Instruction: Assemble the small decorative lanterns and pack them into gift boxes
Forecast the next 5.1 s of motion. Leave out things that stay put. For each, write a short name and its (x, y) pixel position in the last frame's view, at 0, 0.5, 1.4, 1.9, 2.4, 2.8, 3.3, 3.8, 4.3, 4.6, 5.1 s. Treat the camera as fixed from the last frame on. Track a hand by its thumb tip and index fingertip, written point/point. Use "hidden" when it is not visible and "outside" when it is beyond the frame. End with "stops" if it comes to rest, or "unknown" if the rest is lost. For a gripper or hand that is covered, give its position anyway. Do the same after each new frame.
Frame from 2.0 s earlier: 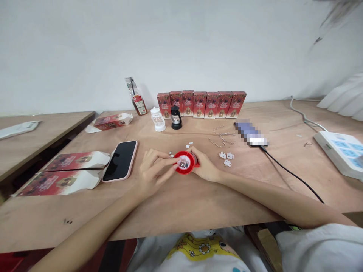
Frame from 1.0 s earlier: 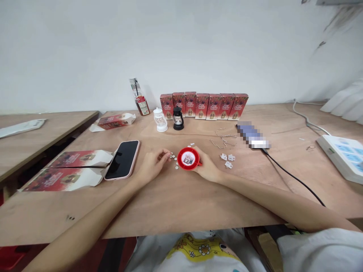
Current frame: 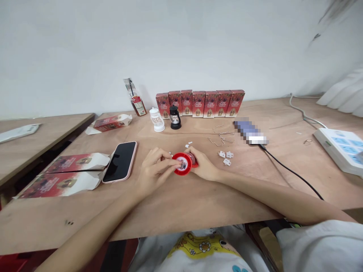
red mini lantern: (184, 163) (183, 165) (189, 150) (192, 145) (193, 145) (193, 146) (195, 146) (199, 142) (198, 142) (196, 143) (194, 145)
white plastic battery cover: (227, 162) (227, 162) hidden hidden (229, 167) (216, 159) (194, 144) (198, 138) (195, 124) (196, 126) (200, 124)
left hand: (178, 165)/(181, 163) (183, 166)/(175, 160) (230, 163)/(233, 166) unknown

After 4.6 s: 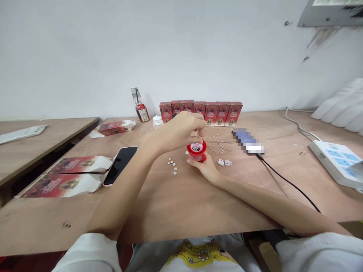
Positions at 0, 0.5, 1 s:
left hand: (196, 135)/(197, 141) (202, 133)/(209, 135) (199, 140)/(202, 143)

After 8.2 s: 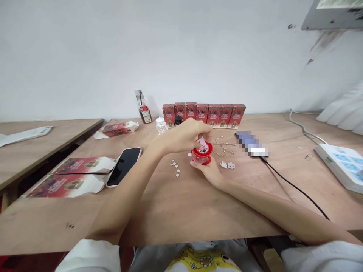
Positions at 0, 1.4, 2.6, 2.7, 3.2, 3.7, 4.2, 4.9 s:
red mini lantern: (202, 153) (201, 153) (205, 150) (204, 151) (205, 154) (205, 154) (209, 149) (208, 149)
white plastic battery cover: (201, 144) (201, 150) (206, 144) (205, 145) (205, 147) (205, 147) (212, 144) (211, 144)
left hand: (198, 143)/(207, 145) (200, 145)/(210, 146) (209, 147)/(209, 149) (206, 146)/(208, 151) (206, 149)/(206, 152) (206, 149)/(204, 152) (194, 141)/(194, 142) (188, 156)/(189, 157)

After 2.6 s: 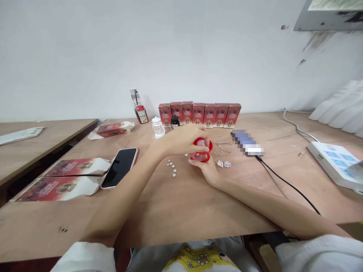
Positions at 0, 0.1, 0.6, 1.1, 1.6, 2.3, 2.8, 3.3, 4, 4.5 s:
red mini lantern: (201, 150) (201, 150) (201, 153) (201, 154) (205, 148) (204, 148) (204, 149) (201, 150) (199, 156) (201, 157)
white plastic battery cover: (201, 144) (201, 144) (201, 146) (201, 146) (208, 143) (207, 144) (206, 144) (202, 147) (199, 155) (201, 156)
tiny lantern screw: hidden hidden hidden hidden hidden (188, 152) (189, 154) (195, 132) (197, 151) (199, 152)
left hand: (205, 147)/(205, 149) (202, 146)/(203, 151) (202, 148)/(202, 152) (202, 149)/(200, 152) (190, 141)/(191, 142) (185, 156)/(186, 156) (186, 157)/(190, 155) (193, 132)/(194, 135) (195, 148)/(192, 153) (197, 151)/(193, 159)

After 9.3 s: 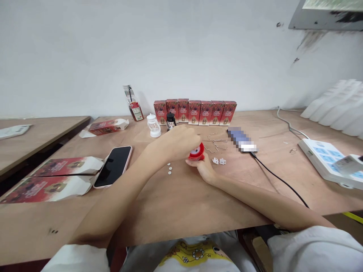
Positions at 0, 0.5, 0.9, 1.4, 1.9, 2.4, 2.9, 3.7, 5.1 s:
left hand: (187, 143)/(186, 149) (187, 143)/(186, 150) (188, 140)/(188, 146) (183, 144)/(182, 151) (186, 142)/(184, 148) (183, 141)/(182, 148) (187, 144)/(188, 148) (191, 144)/(185, 149) (192, 155)/(195, 145)

